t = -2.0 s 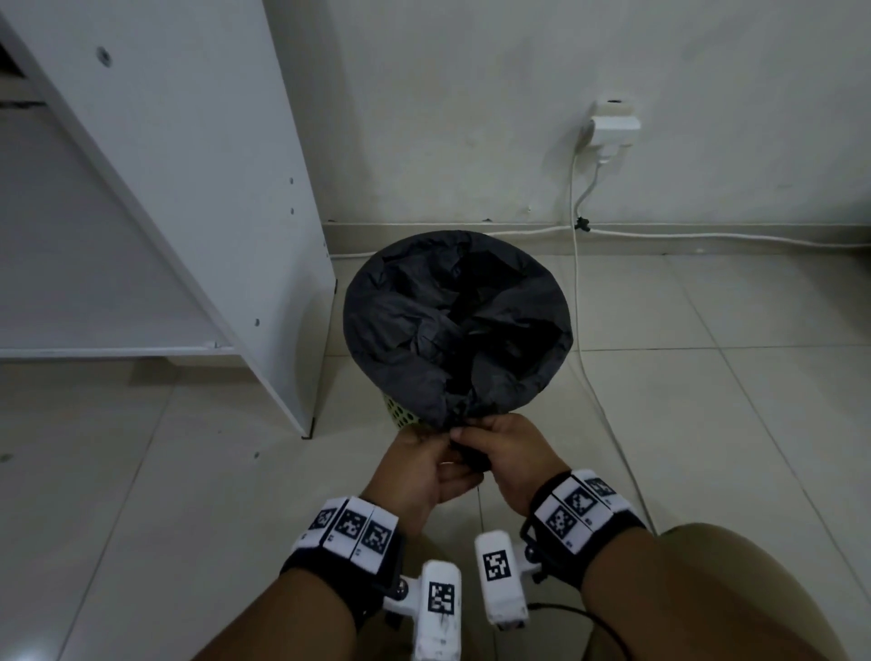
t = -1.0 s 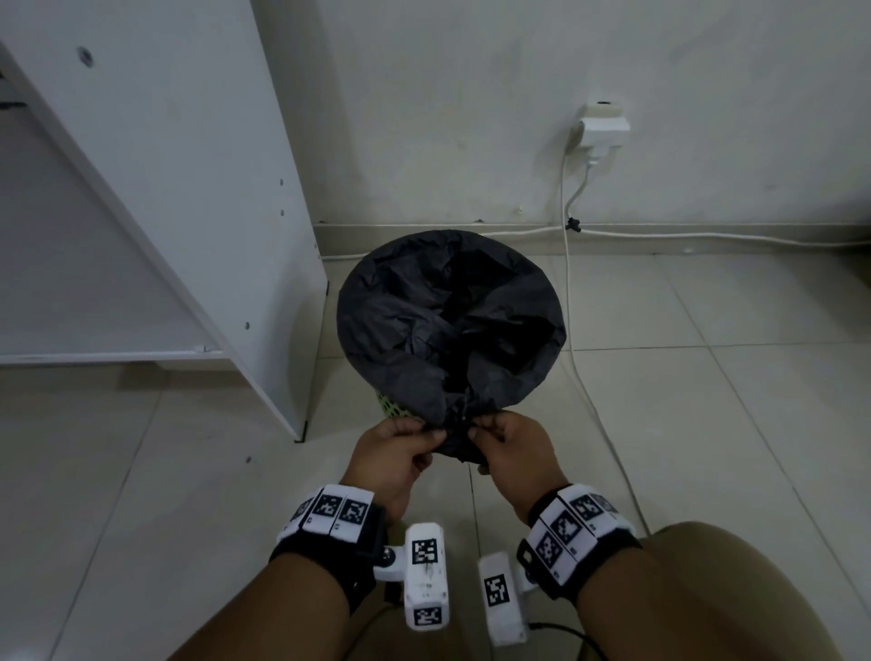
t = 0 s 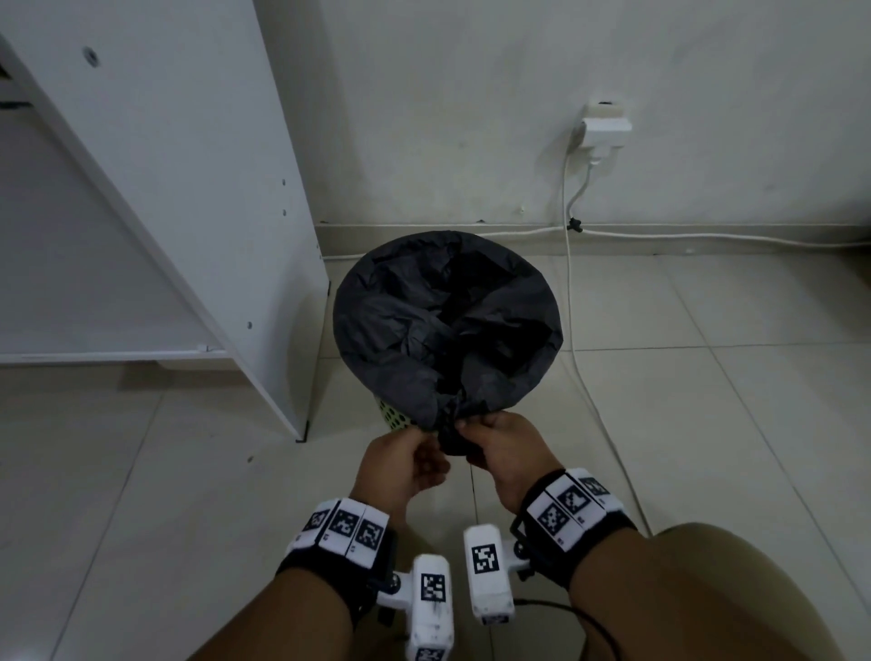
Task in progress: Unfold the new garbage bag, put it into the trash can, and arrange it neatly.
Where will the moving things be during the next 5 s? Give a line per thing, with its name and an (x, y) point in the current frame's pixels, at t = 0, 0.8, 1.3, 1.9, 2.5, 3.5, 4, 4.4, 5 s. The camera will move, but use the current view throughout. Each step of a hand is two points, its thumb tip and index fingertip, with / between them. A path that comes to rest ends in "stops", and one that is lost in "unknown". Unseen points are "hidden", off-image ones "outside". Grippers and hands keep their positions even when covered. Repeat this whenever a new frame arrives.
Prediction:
black garbage bag: (448, 327) (447, 328) (444, 320) (426, 310) (436, 307) (444, 297) stops
green perforated trash can: (396, 414) (396, 414) (396, 414) (421, 405) (425, 395) (429, 382) stops
left hand: (435, 436)/(445, 443) (441, 426)/(444, 412) (436, 413)/(443, 416) (374, 402)/(374, 394) (379, 386)/(368, 382) (382, 346)/(376, 359) (392, 332)/(385, 362) (381, 339)/(396, 374) (380, 342)/(368, 356)
right hand: (457, 425)/(451, 428) (456, 424)/(454, 438) (446, 421)/(444, 440) (460, 402)/(461, 386) (449, 398)/(456, 392) (442, 390)/(451, 387) stops

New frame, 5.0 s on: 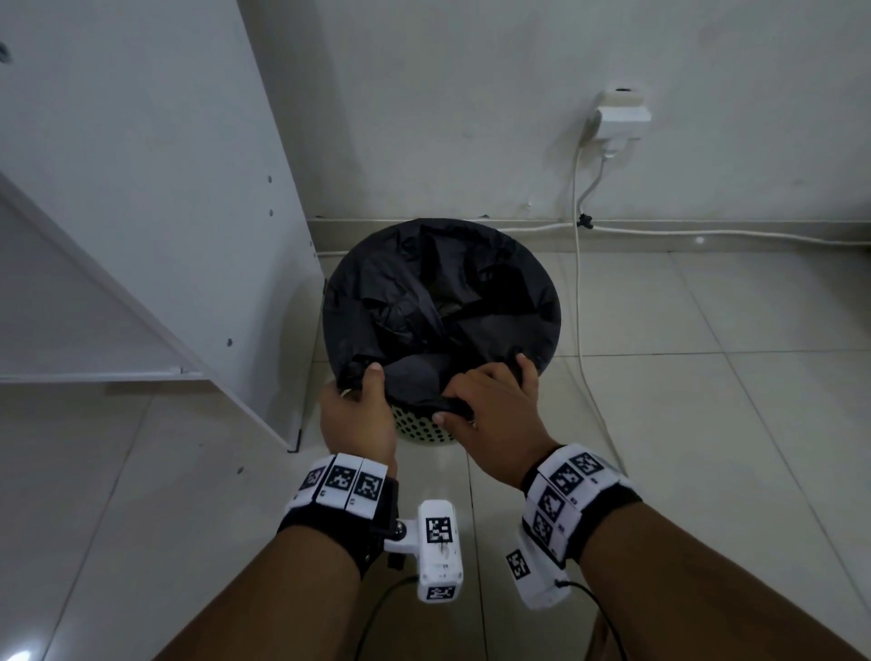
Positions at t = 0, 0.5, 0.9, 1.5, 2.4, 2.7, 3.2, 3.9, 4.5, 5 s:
black garbage bag: (441, 311) (440, 311) (440, 310) (440, 309) (443, 308) (442, 309) (445, 311) (445, 309) (452, 318) (457, 325)
green perforated trash can: (422, 423) (417, 423) (416, 421) (417, 419) (418, 417) (427, 419) (439, 418) (449, 420) (454, 428) (454, 436)
left hand: (370, 362)/(358, 374) (373, 361)/(377, 397) (370, 361)/(368, 382) (373, 359)/(382, 394) (374, 353)/(373, 378) (378, 355)/(390, 382) (370, 346)/(386, 365) (421, 376)/(421, 384) (415, 382)/(416, 382) (406, 386)/(406, 382)
right hand: (436, 414)/(448, 406) (438, 413)/(450, 407) (438, 412)/(449, 407) (435, 410)/(448, 402) (435, 407)/(445, 398) (446, 387)/(442, 391) (523, 366)/(510, 380) (486, 383)/(485, 380) (511, 380)/(512, 379) (513, 383)/(513, 383)

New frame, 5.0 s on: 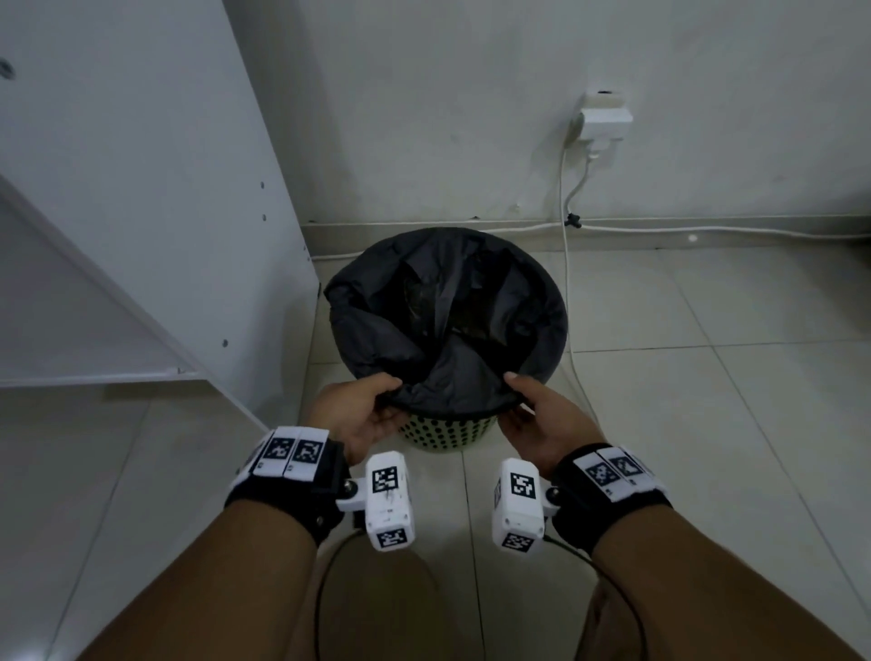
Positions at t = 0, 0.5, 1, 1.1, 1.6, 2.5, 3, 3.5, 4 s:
black garbage bag: (446, 322) (438, 319) (443, 321) (441, 321) (436, 325) (421, 325) (428, 325) (432, 335) (438, 333)
green perforated trash can: (445, 429) (446, 428) (446, 431) (444, 431) (435, 436) (433, 436) (430, 435) (433, 447) (434, 446)
left hand: (398, 383)/(398, 379) (409, 388)/(409, 388) (407, 373)/(405, 380) (414, 383)/(410, 387) (383, 370)/(377, 372) (406, 387)/(404, 388) (381, 377)/(377, 374) (388, 397)/(387, 390) (398, 400)/(395, 392)
right hand: (502, 377)/(502, 377) (497, 375)/(494, 383) (490, 383)/(491, 380) (481, 387)/(484, 386) (497, 381)/(492, 381) (462, 398)/(463, 392) (488, 382)/(483, 382) (496, 380)/(489, 384) (490, 392)/(487, 397)

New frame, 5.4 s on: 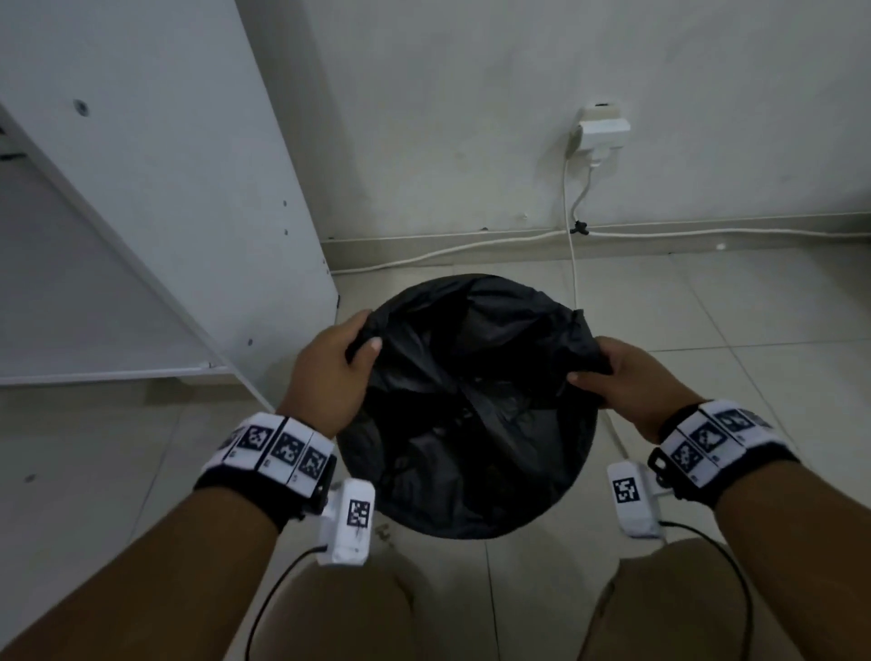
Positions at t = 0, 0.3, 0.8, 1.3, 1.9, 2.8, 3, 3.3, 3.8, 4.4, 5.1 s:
black garbage bag: (467, 405) (452, 397) (471, 382) (440, 379) (444, 388) (455, 391) (427, 373) (436, 380) (412, 401) (405, 404) (437, 384)
green perforated trash can: (467, 416) (452, 407) (446, 394) (429, 377) (430, 378) (432, 379) (427, 376) (436, 388) (412, 406) (405, 399) (433, 391)
left hand: (379, 338)/(380, 315) (351, 358)/(364, 339) (348, 375)/(357, 334) (331, 351)/(346, 318) (330, 356)/(344, 321) (336, 364)/(353, 330) (334, 347)/(352, 319) (331, 349)/(339, 328) (458, 402)/(460, 400) (467, 380)/(426, 358) (447, 360)/(444, 356)
right hand: (570, 375)/(568, 359) (559, 299)/(569, 309) (399, 323)/(380, 342) (439, 330)/(451, 351) (457, 326)/(430, 337) (393, 341)/(382, 369) (414, 342)/(412, 358) (534, 377)/(562, 355) (534, 398)/(540, 368) (530, 388)/(530, 368) (542, 380)/(539, 359)

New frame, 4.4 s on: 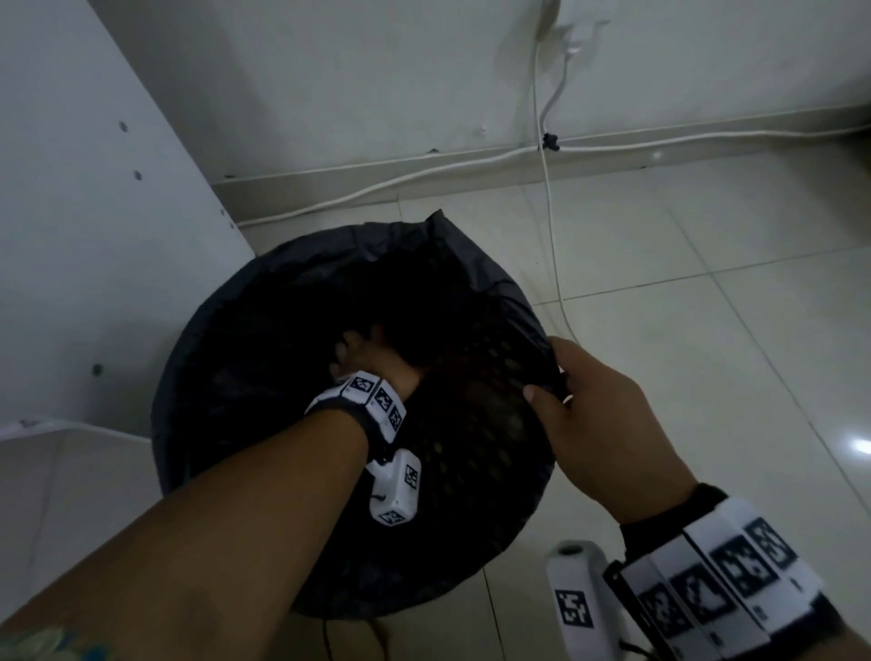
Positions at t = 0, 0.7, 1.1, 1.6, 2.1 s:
black garbage bag: (361, 409) (402, 386) (388, 393) (362, 382) (342, 352)
green perforated trash can: (361, 418) (398, 397) (390, 403) (364, 395) (370, 499)
left hand: (435, 358)/(380, 332) (418, 374)/(412, 363) (219, 459)/(213, 398) (184, 442)/(185, 387) (180, 399)/(204, 367)
right hand: (532, 384)/(528, 354) (545, 367)/(537, 338) (541, 353)/(530, 332) (505, 368)/(506, 375) (469, 322)/(472, 351)

